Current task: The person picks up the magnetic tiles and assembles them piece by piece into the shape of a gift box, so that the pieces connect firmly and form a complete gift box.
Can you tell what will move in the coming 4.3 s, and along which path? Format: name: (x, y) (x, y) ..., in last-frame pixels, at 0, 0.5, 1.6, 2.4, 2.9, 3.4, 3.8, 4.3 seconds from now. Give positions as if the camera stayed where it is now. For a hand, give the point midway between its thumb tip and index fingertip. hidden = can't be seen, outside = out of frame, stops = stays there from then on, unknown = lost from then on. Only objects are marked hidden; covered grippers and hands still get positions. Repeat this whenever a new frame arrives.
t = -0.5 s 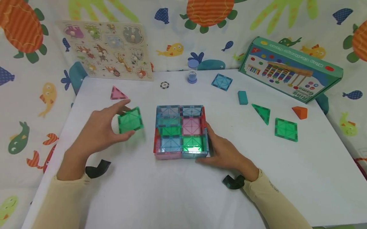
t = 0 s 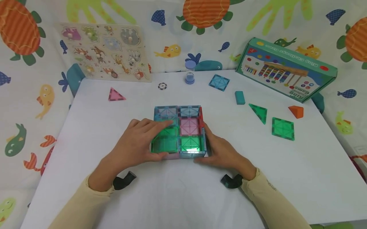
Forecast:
green square magnetic tile: (283, 128) (283, 128) hidden (222, 105) (190, 112) (189, 116) stops
blue square magnetic tile: (219, 82) (219, 82) (219, 82) (219, 82) (219, 82) (219, 82) (219, 82) (215, 101)
left hand: (166, 141) (165, 141) (155, 146) stops

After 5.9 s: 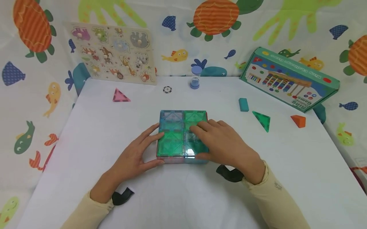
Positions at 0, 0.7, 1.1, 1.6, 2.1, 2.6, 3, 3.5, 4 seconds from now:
green triangle magnetic tile: (263, 120) (263, 120) (261, 118) (262, 120) (236, 108) (202, 124) (199, 127) stops
left hand: (159, 149) (160, 149) (159, 149) (159, 149) (159, 150) (159, 151) (160, 150) (144, 131) (114, 96)
right hand: (191, 145) (207, 145) (250, 118) (264, 120) (241, 105) (199, 121) (197, 124) (218, 124) (216, 133)

